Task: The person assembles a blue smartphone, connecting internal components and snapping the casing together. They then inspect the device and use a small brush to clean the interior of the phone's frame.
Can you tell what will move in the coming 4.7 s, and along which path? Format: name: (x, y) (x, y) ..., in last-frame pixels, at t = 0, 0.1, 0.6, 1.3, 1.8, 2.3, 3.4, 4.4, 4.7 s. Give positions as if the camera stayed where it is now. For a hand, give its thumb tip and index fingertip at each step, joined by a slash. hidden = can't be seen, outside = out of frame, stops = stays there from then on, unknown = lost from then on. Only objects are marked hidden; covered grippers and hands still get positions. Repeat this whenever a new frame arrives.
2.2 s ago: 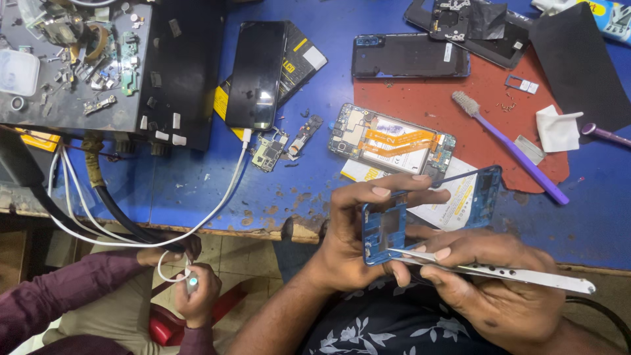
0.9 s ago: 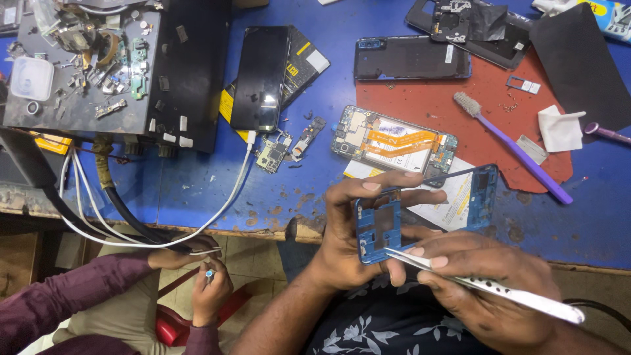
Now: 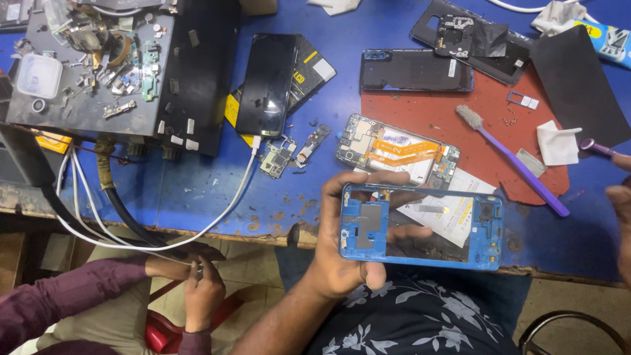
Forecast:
blue phone midframe: (421, 227) (423, 229) (432, 244) (418, 247) (442, 232) (440, 225) (447, 220) (449, 297) (494, 247)
metal tweezers: (603, 174) (610, 167) (583, 167) (577, 163) (591, 172) (604, 181) stops
left hand: (372, 277)/(362, 172) (373, 282)/(363, 174) (378, 295)/(375, 192) (381, 273)/(377, 181) (419, 276)/(390, 189) (437, 267)/(396, 196) (442, 261)/(399, 188) (395, 322)/(409, 245) (358, 225)/(340, 136)
right hand: (622, 199)/(607, 203) (611, 194)/(600, 200) (606, 190)/(601, 184) (596, 176)/(602, 165) (542, 177)/(560, 170) (442, 227)/(440, 210) (502, 213)/(517, 198) (528, 280)/(462, 273) (558, 257)/(497, 208)

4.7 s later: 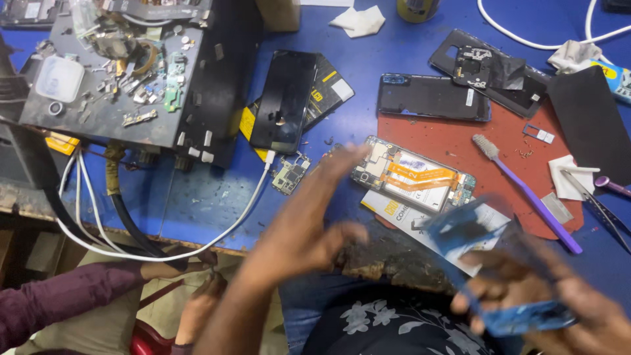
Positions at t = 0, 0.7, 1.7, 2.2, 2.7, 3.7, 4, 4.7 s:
blue phone midframe: (498, 268) (585, 204) (427, 209) (442, 207) (444, 225) (393, 213) (368, 224) (360, 202)
phone body with screen and orange flex cables: (412, 177) (423, 185) (437, 211) (447, 202) (444, 222) (393, 216) (370, 223) (358, 199)
left hand: (372, 242)/(362, 153) (403, 216)/(377, 125) (393, 242)/(371, 148) (397, 213)/(381, 144) (422, 242)/(432, 208) (400, 220)/(389, 205) (368, 226)/(354, 208) (300, 198)/(297, 167)
right hand: (562, 281)/(501, 230) outside/(606, 179) (442, 270)/(413, 234) (463, 261)/(473, 191) (491, 244)/(502, 197) (437, 240)/(452, 220) (417, 248)/(429, 234) (418, 252)/(440, 222)

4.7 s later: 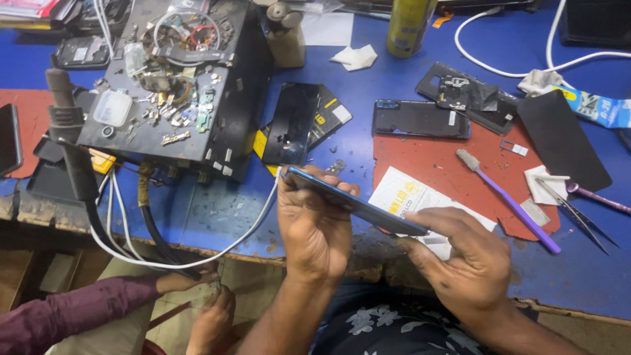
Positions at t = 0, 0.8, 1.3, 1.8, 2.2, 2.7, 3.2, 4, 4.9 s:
blue phone midframe: (353, 200) (417, 231) (416, 231) (422, 241) (405, 233) (383, 230) (367, 224) (379, 211) (440, 258)
phone body with screen and orange flex cables: (353, 204) (417, 233) (416, 234) (422, 244) (405, 236) (383, 233) (367, 226) (379, 213) (440, 262)
left hand: (305, 196)/(302, 174) (400, 226)/(407, 195) (409, 228)/(413, 218) (416, 235)/(418, 230) (411, 235)/(403, 222) (396, 227)/(384, 221) (365, 228)/(352, 213) (328, 208)/(320, 190) (428, 265)/(430, 238)
right hand: (404, 242)/(418, 213) (419, 238)/(429, 219) (432, 243)/(452, 217) (440, 254)/(446, 235) (436, 247)/(451, 225) (423, 244)/(432, 232) (415, 240)/(422, 229) (438, 245)/(458, 210) (438, 269)/(438, 241)

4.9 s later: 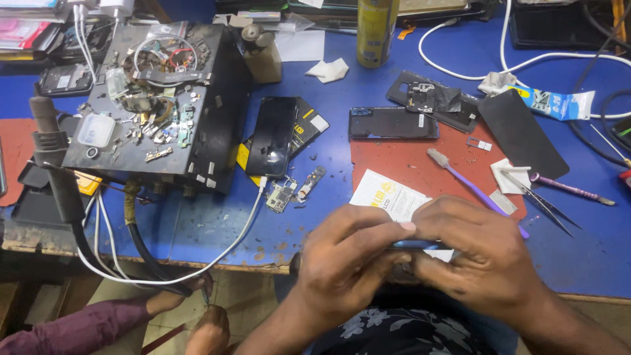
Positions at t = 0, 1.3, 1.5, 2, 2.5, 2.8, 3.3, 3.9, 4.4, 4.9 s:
blue phone midframe: (416, 245) (404, 238) (406, 237) (405, 232) (378, 220) (375, 227) (372, 230) (371, 232) (371, 225) (369, 222)
phone body with screen and orange flex cables: (416, 248) (402, 245) (405, 245) (404, 239) (378, 222) (375, 228) (372, 232) (371, 232) (371, 225) (369, 222)
left hand: (404, 251)/(403, 224) (393, 229)/(391, 216) (388, 221)/(393, 215) (399, 236)/(392, 218) (349, 204)/(342, 192) (373, 218)/(344, 197) (372, 220)/(346, 196) (374, 216)/(349, 196) (374, 204)/(356, 186) (370, 202)/(352, 183)
right hand: (417, 257)/(414, 230) (434, 230)/(427, 212) (435, 224)/(427, 211) (432, 229)/(427, 217) (411, 243)/(423, 214) (411, 248)/(417, 220) (407, 250)/(407, 222) (408, 250)/(409, 222) (405, 238)/(409, 209) (400, 234)/(403, 207)

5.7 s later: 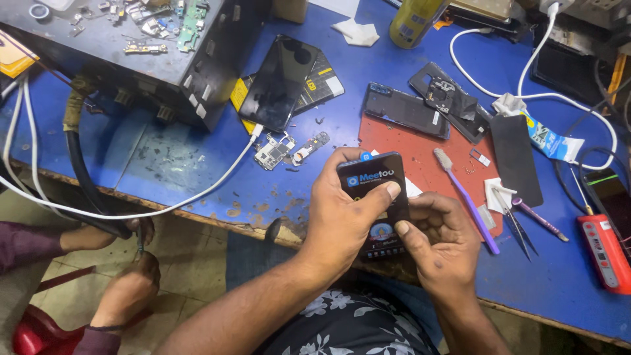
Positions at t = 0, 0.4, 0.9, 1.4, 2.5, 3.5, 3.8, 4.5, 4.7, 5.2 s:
blue phone midframe: (378, 205) (379, 205) (377, 202) (390, 211) (427, 232) (419, 227) (410, 284) (412, 283) (417, 286) (434, 299)
phone body with screen and orange flex cables: (378, 205) (379, 205) (377, 202) (390, 211) (427, 232) (419, 227) (410, 286) (412, 294) (417, 297) (434, 301)
left hand: (395, 185)/(377, 160) (395, 184)/(377, 160) (395, 180)/(375, 159) (386, 157)/(388, 138) (328, 55)/(344, 5) (279, 293)/(284, 275) (374, 297)/(375, 257) (404, 339)/(401, 310) (403, 341)/(405, 314) (372, 308)/(377, 285)
right hand: (401, 226)/(414, 200) (401, 226)/(415, 201) (407, 228)/(420, 191) (448, 227)/(385, 201) (470, 239)/(404, 222) (421, 270)/(408, 214) (417, 312)/(401, 264) (408, 296)/(405, 268) (418, 292)/(414, 272) (463, 297)/(466, 279)

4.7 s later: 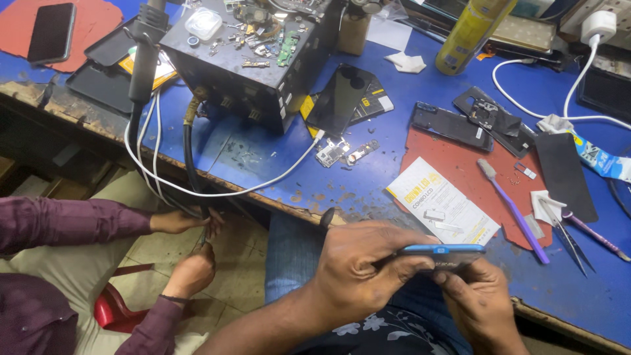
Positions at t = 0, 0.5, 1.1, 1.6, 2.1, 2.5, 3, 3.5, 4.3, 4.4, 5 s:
blue phone midframe: (441, 252) (452, 248) (436, 239) (449, 270) (395, 291) (350, 253) (329, 248) (331, 239) (447, 191) (445, 185) (456, 193)
phone body with screen and orange flex cables: (441, 261) (452, 250) (435, 241) (449, 273) (391, 287) (347, 248) (326, 243) (329, 234) (447, 191) (445, 185) (456, 193)
metal tweezers: (568, 238) (568, 238) (568, 238) (568, 238) (568, 238) (568, 238) (568, 238) (568, 238) (568, 238) (568, 238) (580, 228)
white and yellow LCD leaflet: (442, 206) (442, 206) (442, 206) (442, 206) (442, 206) (442, 206) (442, 206) (442, 206) (437, 190) (436, 189) (462, 189)
small thin metal blade: (451, 228) (451, 228) (451, 228) (451, 228) (451, 228) (448, 223) (446, 217) (480, 232) hidden hidden hidden
left hand: (423, 263)/(425, 243) (400, 246)/(403, 221) (380, 225)/(380, 212) (448, 277)/(445, 257) (391, 289)/(405, 254) (359, 241)/(367, 213) (343, 230)/(350, 207) (349, 220)/(354, 194) (447, 209)/(465, 167) (457, 214)/(464, 164) (441, 215)/(455, 168)
right hand: (446, 277)/(442, 259) (482, 260)/(483, 243) (485, 264)/(490, 247) (457, 278)/(459, 251) (440, 293)/(438, 252) (444, 241)/(450, 212) (450, 239)/(445, 216) (458, 233)/(468, 225) (514, 250)/(526, 248) (532, 251)/(542, 250) (609, 253)/(606, 237)

